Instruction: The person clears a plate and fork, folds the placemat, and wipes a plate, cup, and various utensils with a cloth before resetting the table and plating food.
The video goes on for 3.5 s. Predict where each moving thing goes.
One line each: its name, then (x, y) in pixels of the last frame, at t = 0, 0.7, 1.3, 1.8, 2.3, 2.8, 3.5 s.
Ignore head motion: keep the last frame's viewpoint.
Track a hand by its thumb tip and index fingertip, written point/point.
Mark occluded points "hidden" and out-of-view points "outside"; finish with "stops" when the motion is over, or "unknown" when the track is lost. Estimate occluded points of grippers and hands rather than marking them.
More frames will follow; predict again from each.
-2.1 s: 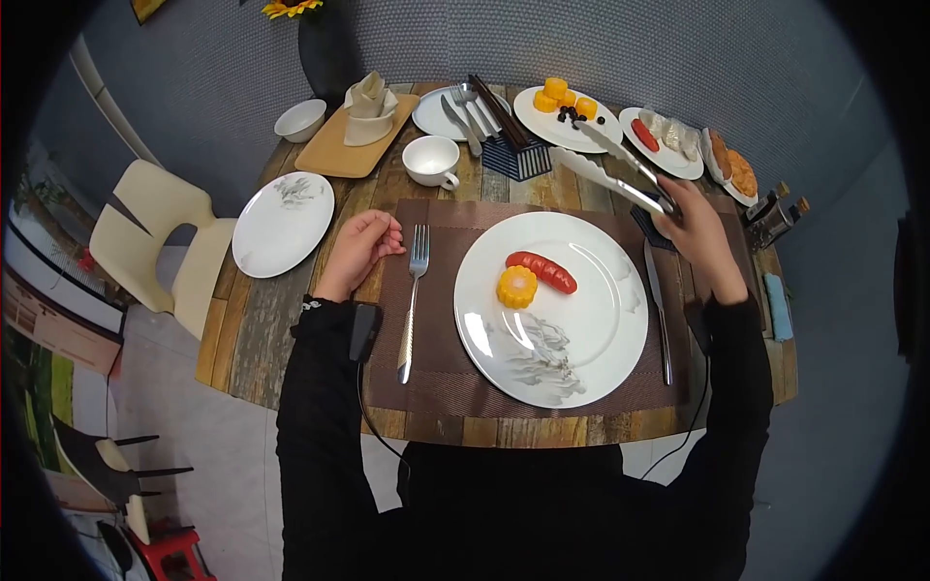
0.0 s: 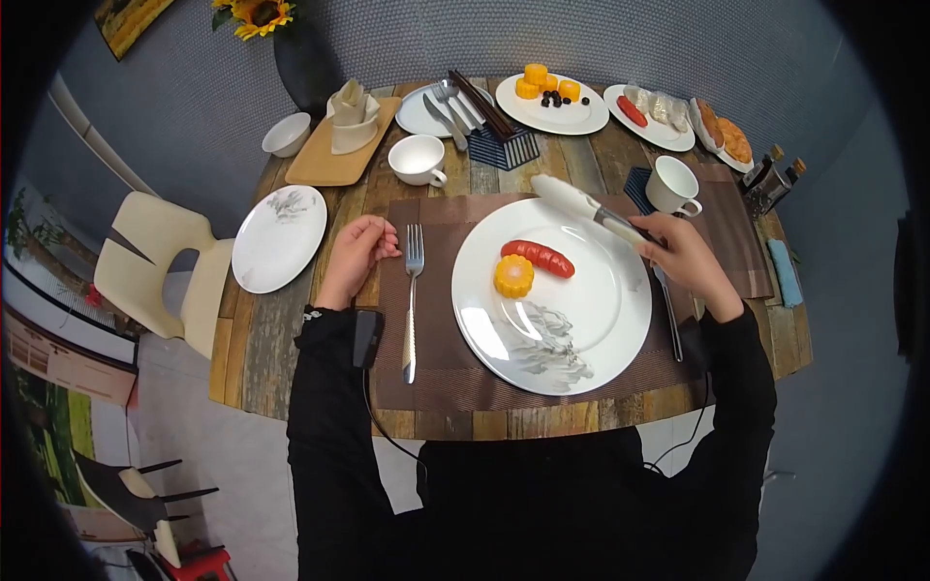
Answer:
metal tongs with white tips: (599, 214) (604, 234) (589, 132) (571, 116) (567, 115) (572, 118) (603, 240)
right hand: (640, 248)/(634, 224) (654, 274)/(646, 245) (618, 165)/(622, 157) (594, 143)/(599, 139) (594, 141)/(596, 138) (601, 149)/(600, 137) (653, 279)/(645, 249)

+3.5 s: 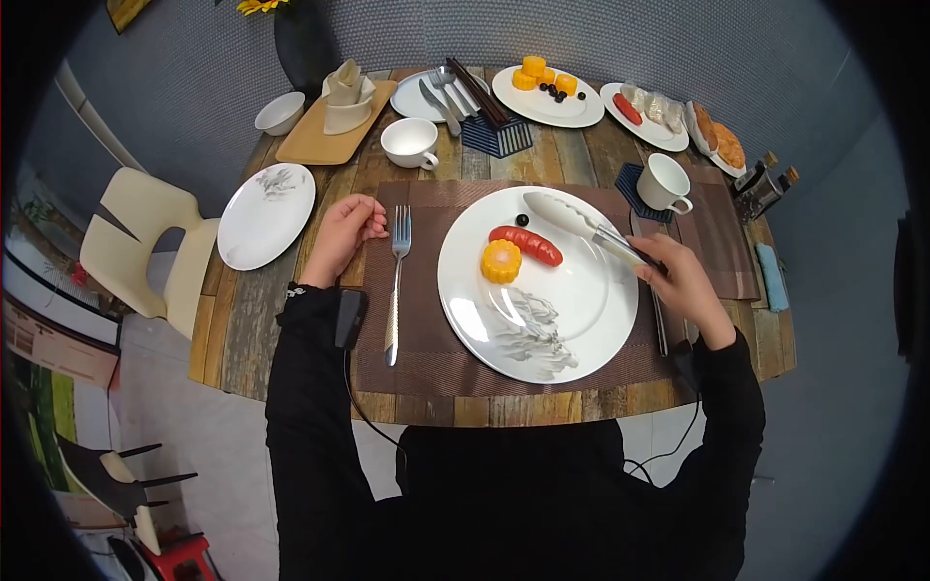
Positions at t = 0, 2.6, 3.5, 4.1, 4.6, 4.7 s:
metal tongs with white tips: (593, 229) (578, 141) (591, 233) (598, 187) (582, 121) (577, 114)
right hand: (642, 271)/(635, 241) (606, 168)/(606, 150) (638, 273)/(633, 242) (638, 227)/(636, 200) (613, 149)/(614, 139) (605, 138)/(606, 132)

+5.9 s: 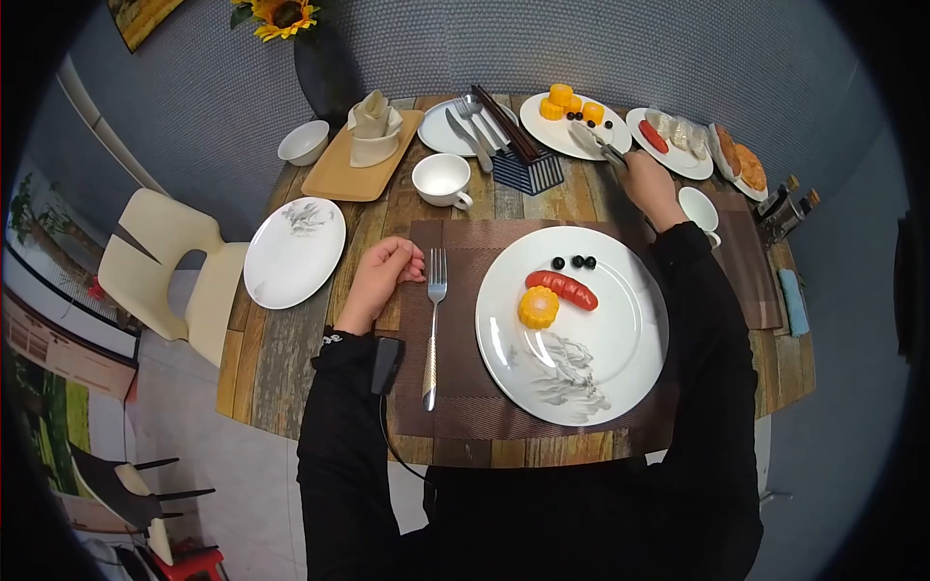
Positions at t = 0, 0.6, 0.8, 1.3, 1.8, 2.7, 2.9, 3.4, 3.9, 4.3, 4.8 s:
metal tongs with white tips: (603, 150) (627, 181) (636, 235) (629, 289) (632, 280) (681, 165) (703, 153) (691, 148) (681, 147) (685, 147) (686, 161)
right hand: (630, 172)/(630, 168) (659, 219)/(656, 198) (672, 274)/(669, 247) (671, 327)/(667, 295) (673, 319)/(670, 284) (698, 214)/(716, 174) (713, 186)/(734, 162) (698, 175)/(716, 162) (684, 172)/(703, 162) (691, 167)/(709, 163) (734, 205)/(728, 214)

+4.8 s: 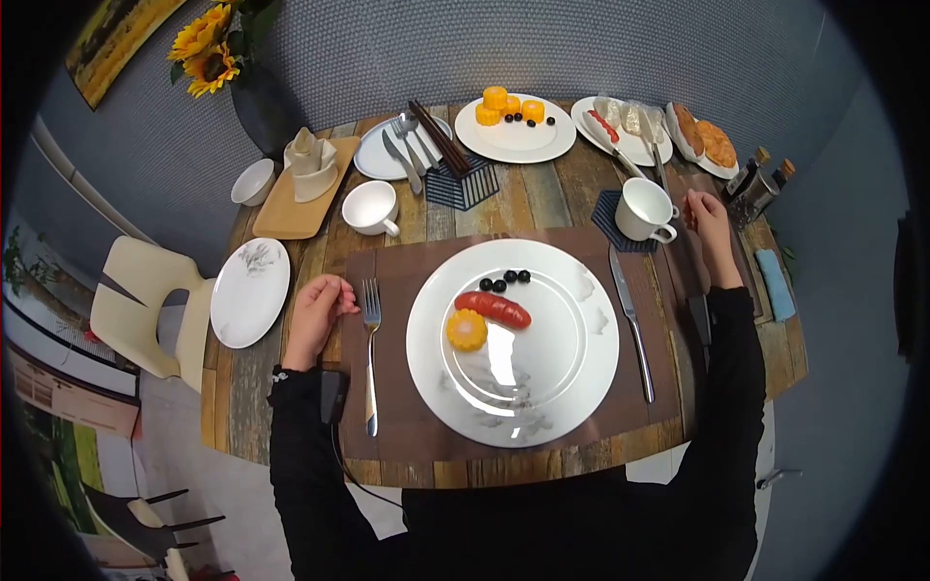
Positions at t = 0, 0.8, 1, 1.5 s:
right hand: (690, 190)/(685, 201) (668, 258)/(660, 260) (660, 264)/(654, 266) (660, 268)/(652, 272)

